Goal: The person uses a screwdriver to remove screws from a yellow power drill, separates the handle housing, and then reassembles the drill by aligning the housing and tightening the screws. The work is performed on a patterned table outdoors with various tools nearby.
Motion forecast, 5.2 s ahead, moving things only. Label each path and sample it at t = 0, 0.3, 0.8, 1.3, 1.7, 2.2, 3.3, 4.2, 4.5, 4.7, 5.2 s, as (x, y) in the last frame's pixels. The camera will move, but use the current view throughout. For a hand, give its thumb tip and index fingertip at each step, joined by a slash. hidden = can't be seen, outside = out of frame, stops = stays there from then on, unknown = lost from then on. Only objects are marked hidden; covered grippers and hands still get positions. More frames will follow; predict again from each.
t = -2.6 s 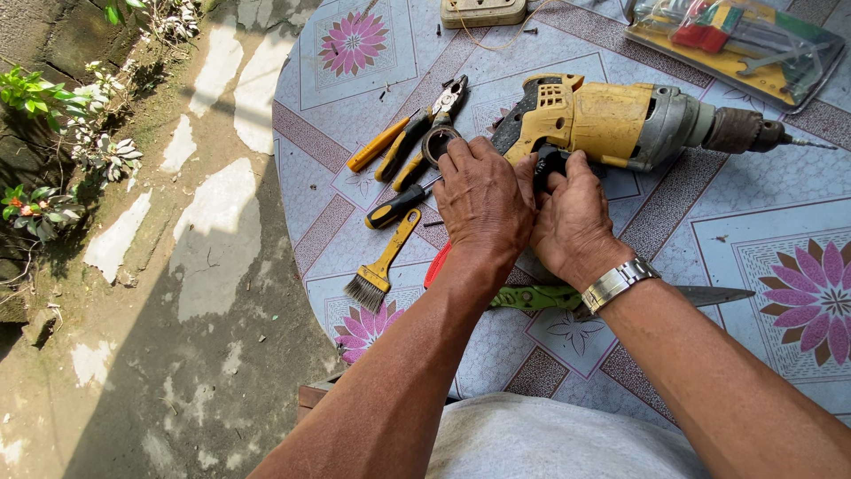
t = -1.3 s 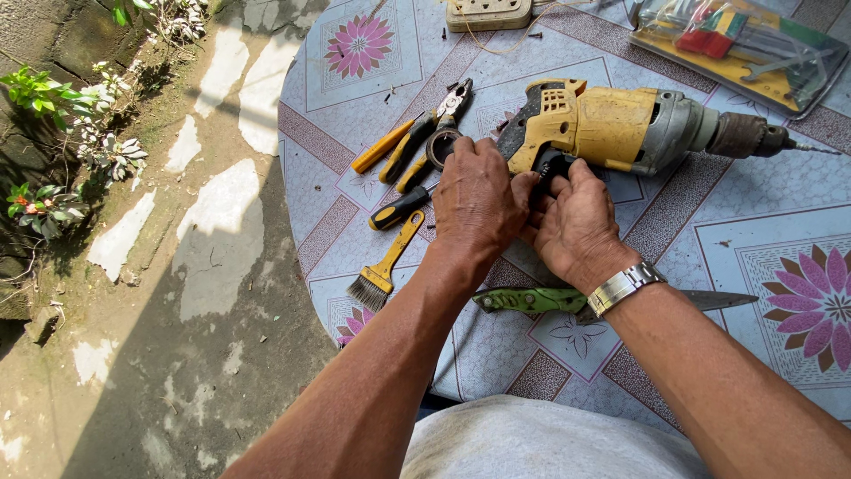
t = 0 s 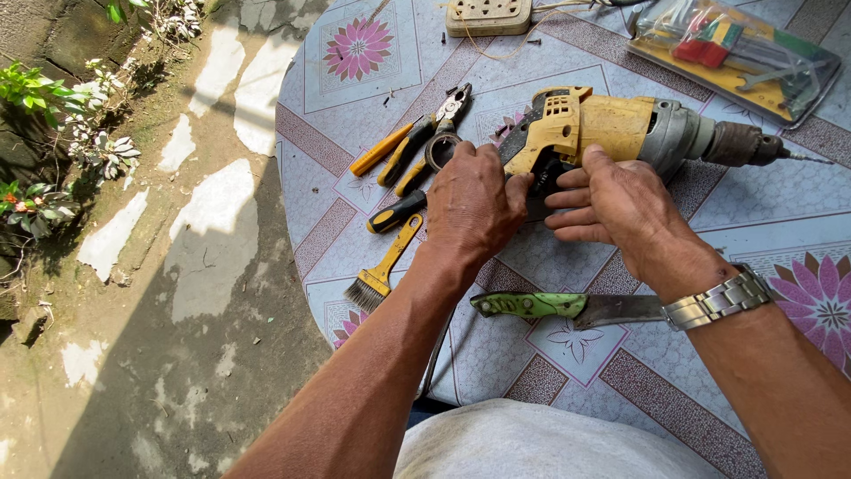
yellow power drill: (609, 130) (609, 130) (602, 135) (594, 131) (591, 128) (590, 127) (589, 142) (596, 143) stops
left hand: (528, 180)/(490, 166) (526, 188)/(492, 163) (530, 191)/(494, 161) (528, 194)/(490, 160) (526, 191)/(490, 161) (523, 191)/(487, 164) (548, 124)/(525, 164) (555, 118)/(542, 154) (554, 123)/(532, 157) (556, 119)/(537, 155) (562, 121)/(538, 167)
right hand: (598, 151)/(564, 182) (595, 157)/(579, 171) (574, 142)/(595, 65) (557, 158)/(574, 92) (559, 152)/(575, 90) (554, 159)/(575, 98) (561, 144)/(583, 100) (564, 99)/(574, 114) (567, 106)/(573, 117) (565, 105)/(562, 114) (573, 138)/(593, 124)

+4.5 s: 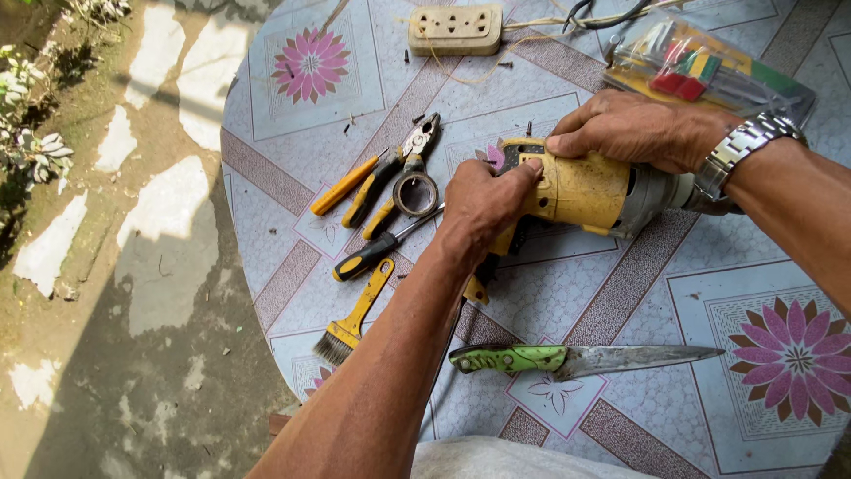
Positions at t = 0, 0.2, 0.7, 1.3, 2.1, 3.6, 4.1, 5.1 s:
left hand: (535, 167)/(512, 193) (538, 164)/(517, 193) (544, 173)/(518, 208) (543, 178)/(520, 194) (502, 224)/(496, 249) (506, 228)/(496, 237) (507, 227)/(486, 189) (510, 251)/(487, 188)
right hand: (549, 147)/(553, 150) (546, 150)/(542, 149) (555, 189)/(573, 158) (539, 203)/(569, 177) (565, 187)/(570, 132) (560, 176)/(574, 122) (549, 224)/(557, 129) (551, 205)/(570, 123)

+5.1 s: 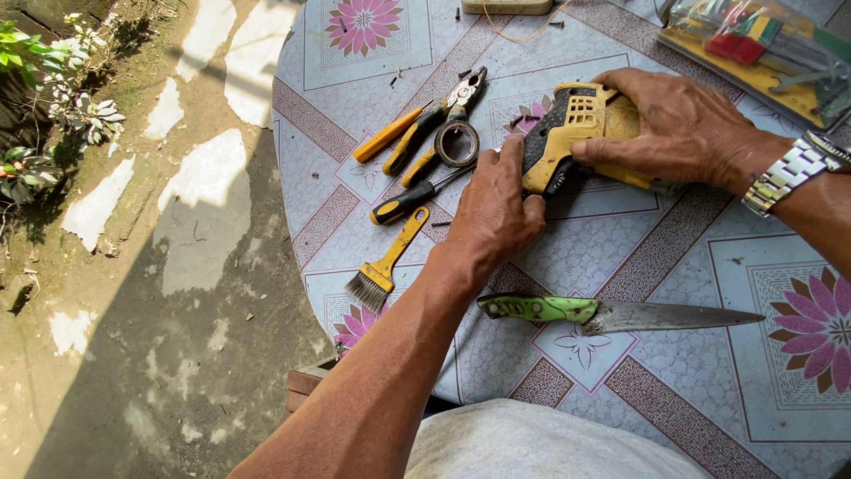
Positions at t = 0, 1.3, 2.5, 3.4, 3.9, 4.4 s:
yellow power drill: (609, 130) (625, 171) (585, 169) stops
left hand: (534, 203)/(517, 138) (566, 205)/(536, 164) (564, 219)/(510, 199) (551, 216)/(511, 184) (546, 213)/(524, 169) (548, 210)/(534, 178)
right hand: (580, 160)/(606, 83) (569, 108)/(596, 111) (573, 114)/(572, 111) (593, 115)/(592, 104) (587, 115)/(588, 107) (577, 117)/(580, 111)

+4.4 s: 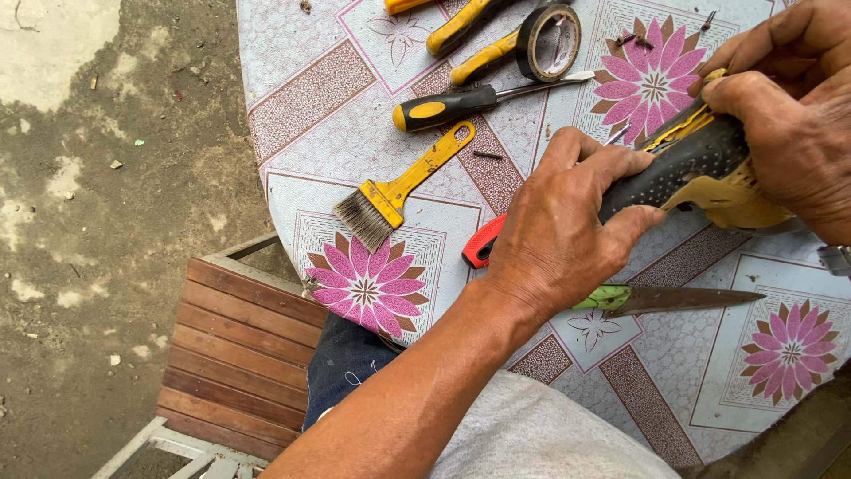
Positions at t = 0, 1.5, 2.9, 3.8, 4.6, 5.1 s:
yellow power drill: (715, 170) (715, 184) (733, 186) (736, 178) (731, 171) (724, 182)
left hand: (657, 218)/(647, 158) (648, 247)/(620, 159) (660, 189)/(621, 179) (661, 183)/(608, 185) (652, 186)/(599, 193) (644, 179)/(596, 186)
right hand: (722, 80)/(733, 74) (665, 78)/(681, 66) (658, 83)/(673, 62) (686, 67)/(683, 81) (702, 123)/(679, 91) (693, 152)/(673, 108)

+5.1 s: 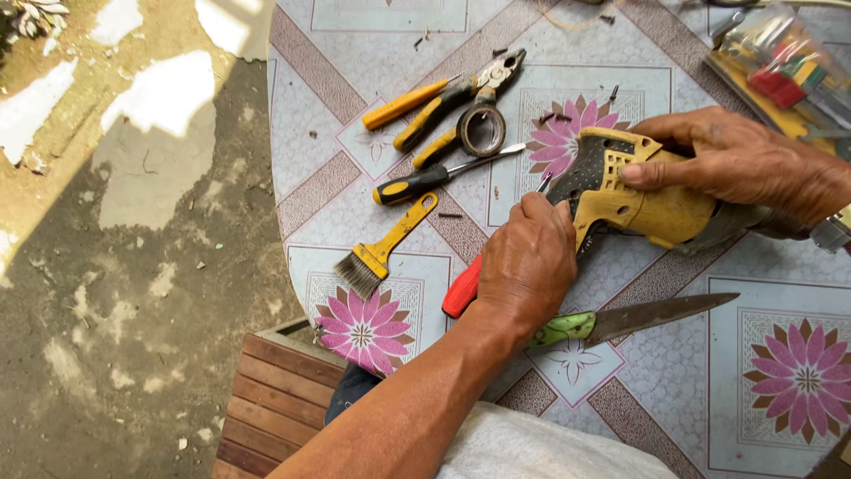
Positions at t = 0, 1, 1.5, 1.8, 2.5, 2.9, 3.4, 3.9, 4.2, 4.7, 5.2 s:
yellow power drill: (658, 200) (627, 188) (634, 185) (633, 182) (630, 179) (629, 181) (644, 184) (652, 195) (647, 196) (642, 186) (642, 185)
left hand: (570, 203)/(543, 218) (577, 208)/(529, 215) (587, 233)/(529, 230) (585, 232)/(529, 231) (577, 218)/(518, 243) (575, 219)/(521, 245) (578, 223)/(520, 243) (575, 234)/(517, 240) (572, 232)/(516, 241) (564, 263)/(526, 200) (553, 257)/(532, 208)
right hand: (622, 181)/(616, 158) (618, 237)/(620, 134) (616, 232)/(619, 134) (612, 232)/(618, 135) (615, 231)/(622, 128) (610, 238)/(613, 121) (657, 111)/(637, 126) (636, 137)/(622, 143) (628, 136)/(618, 146) (637, 140)/(608, 127) (637, 133)/(622, 127)

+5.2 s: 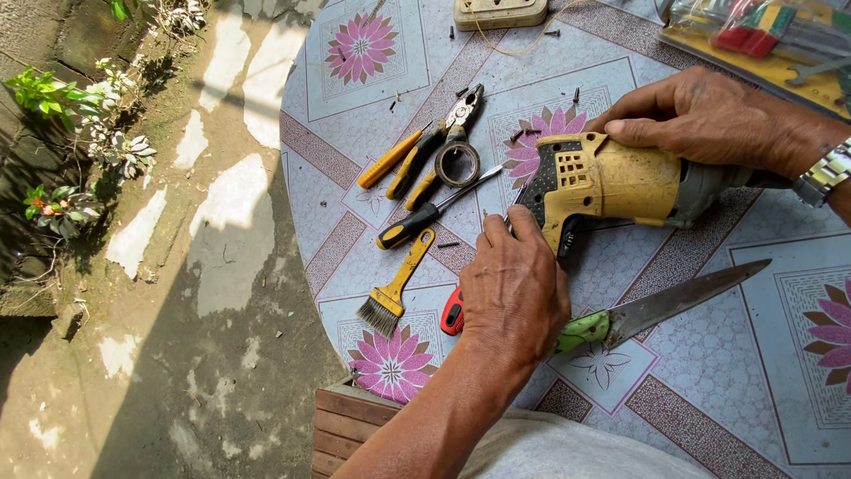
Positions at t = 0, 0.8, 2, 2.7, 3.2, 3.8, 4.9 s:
yellow power drill: (625, 182) (623, 190) (638, 190) (643, 193) (631, 186) (647, 204) (645, 229)
left hand: (548, 271)/(515, 229) (548, 275)/(516, 238) (539, 233)/(534, 263) (546, 247)/(527, 249) (552, 229)/(550, 240) (552, 240)/(543, 238) (541, 279)/(525, 226)
right hand: (609, 133)/(600, 129) (602, 155)/(598, 142) (582, 242)/(578, 254) (608, 173)/(605, 168) (580, 201)/(573, 217) (599, 170)/(612, 160) (666, 289)/(642, 178)

